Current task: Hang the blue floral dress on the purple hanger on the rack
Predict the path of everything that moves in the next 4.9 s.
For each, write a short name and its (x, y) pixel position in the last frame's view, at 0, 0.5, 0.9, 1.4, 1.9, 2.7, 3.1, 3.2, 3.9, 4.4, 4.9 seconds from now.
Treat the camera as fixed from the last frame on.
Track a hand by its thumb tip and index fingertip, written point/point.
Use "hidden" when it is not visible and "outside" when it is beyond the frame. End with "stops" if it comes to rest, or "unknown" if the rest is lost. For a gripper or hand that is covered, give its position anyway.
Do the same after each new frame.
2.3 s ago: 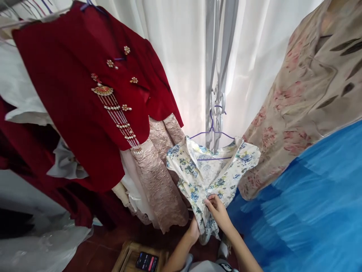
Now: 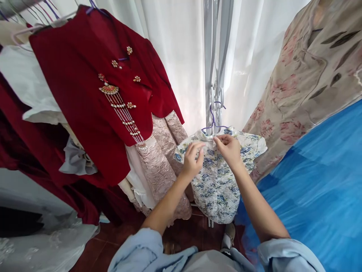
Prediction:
white dress with blue floral print: (218, 172) (219, 167) (219, 168) (221, 168) (219, 173) (242, 196) (209, 177) (205, 176) (200, 157) (212, 167) (215, 174)
left hand: (203, 151)/(207, 146) (210, 137)/(217, 133) (218, 136)/(219, 140) (201, 118)/(200, 122) (178, 145)/(181, 151) (207, 197)/(204, 198) (186, 176)/(186, 182) (175, 170)/(178, 174) (197, 114)/(199, 105) (174, 146)/(176, 148) (182, 159)/(188, 152)
right hand: (214, 137)/(216, 141) (214, 137)/(216, 139) (212, 143)/(215, 148) (212, 186)/(217, 193) (197, 186)/(199, 176) (271, 158)/(274, 162) (224, 134)/(221, 132) (223, 138)/(222, 136) (228, 140)/(229, 142) (241, 138)/(240, 136) (239, 130)/(233, 129)

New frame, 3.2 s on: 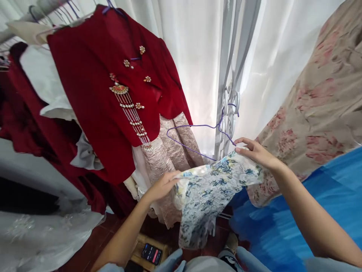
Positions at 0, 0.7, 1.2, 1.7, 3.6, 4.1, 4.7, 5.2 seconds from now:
white dress with blue floral print: (210, 189) (207, 166) (219, 179) (222, 187) hidden (214, 186) (217, 180) (220, 181)
purple wire hanger: (210, 134) (210, 134) (210, 134) (210, 134) hidden hidden (234, 145) (234, 145)
left hand: (179, 177)/(181, 182) (207, 119)/(210, 109) (180, 150)/(182, 153) (187, 166)/(194, 158) unknown
right hand: (235, 148)/(234, 146) (240, 151)/(241, 152) (256, 150)/(255, 146) (254, 140)/(246, 138) outside/(193, 265) (213, 221)/(215, 220) (206, 210)/(209, 219) (212, 208)/(216, 218)

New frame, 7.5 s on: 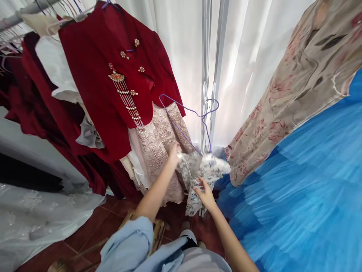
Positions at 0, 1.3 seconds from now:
white dress with blue floral print: (203, 174) (207, 182)
left hand: (183, 138)/(182, 147) (173, 163)/(168, 162)
right hand: (194, 187)/(197, 179) (244, 177)/(244, 176)

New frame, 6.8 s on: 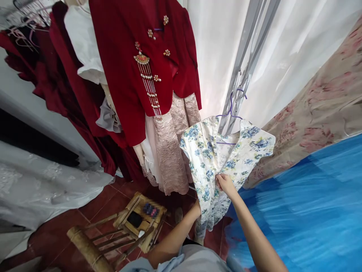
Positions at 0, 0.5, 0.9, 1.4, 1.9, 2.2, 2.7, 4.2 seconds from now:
white dress with blue floral print: (221, 165) (218, 158) (213, 153) (212, 155) (214, 153) (220, 151) (208, 154) (207, 149)
right hand: (216, 174)/(217, 180) (230, 119)/(228, 124) (231, 114)/(227, 118) (220, 134)/(218, 144) (223, 133)/(219, 141) (211, 160)/(208, 167) (201, 162)/(202, 163) (237, 130)/(236, 130)

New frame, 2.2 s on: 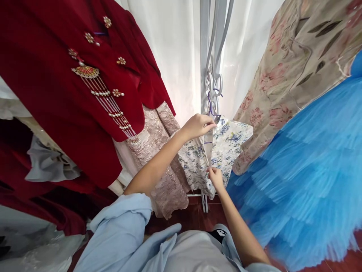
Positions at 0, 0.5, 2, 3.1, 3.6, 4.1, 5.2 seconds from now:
white dress with blue floral print: (215, 153) (203, 159) (202, 155) hidden hidden (209, 163) (215, 155)
purple wire hanger: (212, 112) (212, 112) (212, 112) hidden hidden (225, 106) (225, 106)
left hand: (215, 124)/(214, 128) (158, 125)/(160, 131) (155, 139)/(157, 137) unknown
right hand: (208, 164)/(207, 172) (198, 170)/(199, 170) (225, 128)/(222, 128) (222, 185)/(199, 164) (229, 215)/(214, 223) (213, 180)/(214, 176) (221, 111)/(221, 116)

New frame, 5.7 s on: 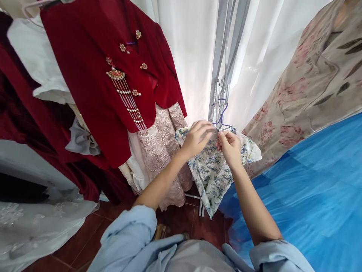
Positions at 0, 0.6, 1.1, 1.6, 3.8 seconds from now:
white dress with blue floral print: (215, 166) (211, 165) (215, 157) (205, 165) (217, 165)
left hand: (208, 135)/(212, 133) (231, 133)/(229, 136) (216, 113)/(214, 116) (172, 131)/(174, 137) (175, 149)/(174, 146)
right hand: (219, 132)/(218, 139) (218, 143)/(218, 149) (202, 166)/(205, 174) (190, 171)/(196, 161) (236, 136)/(235, 132)

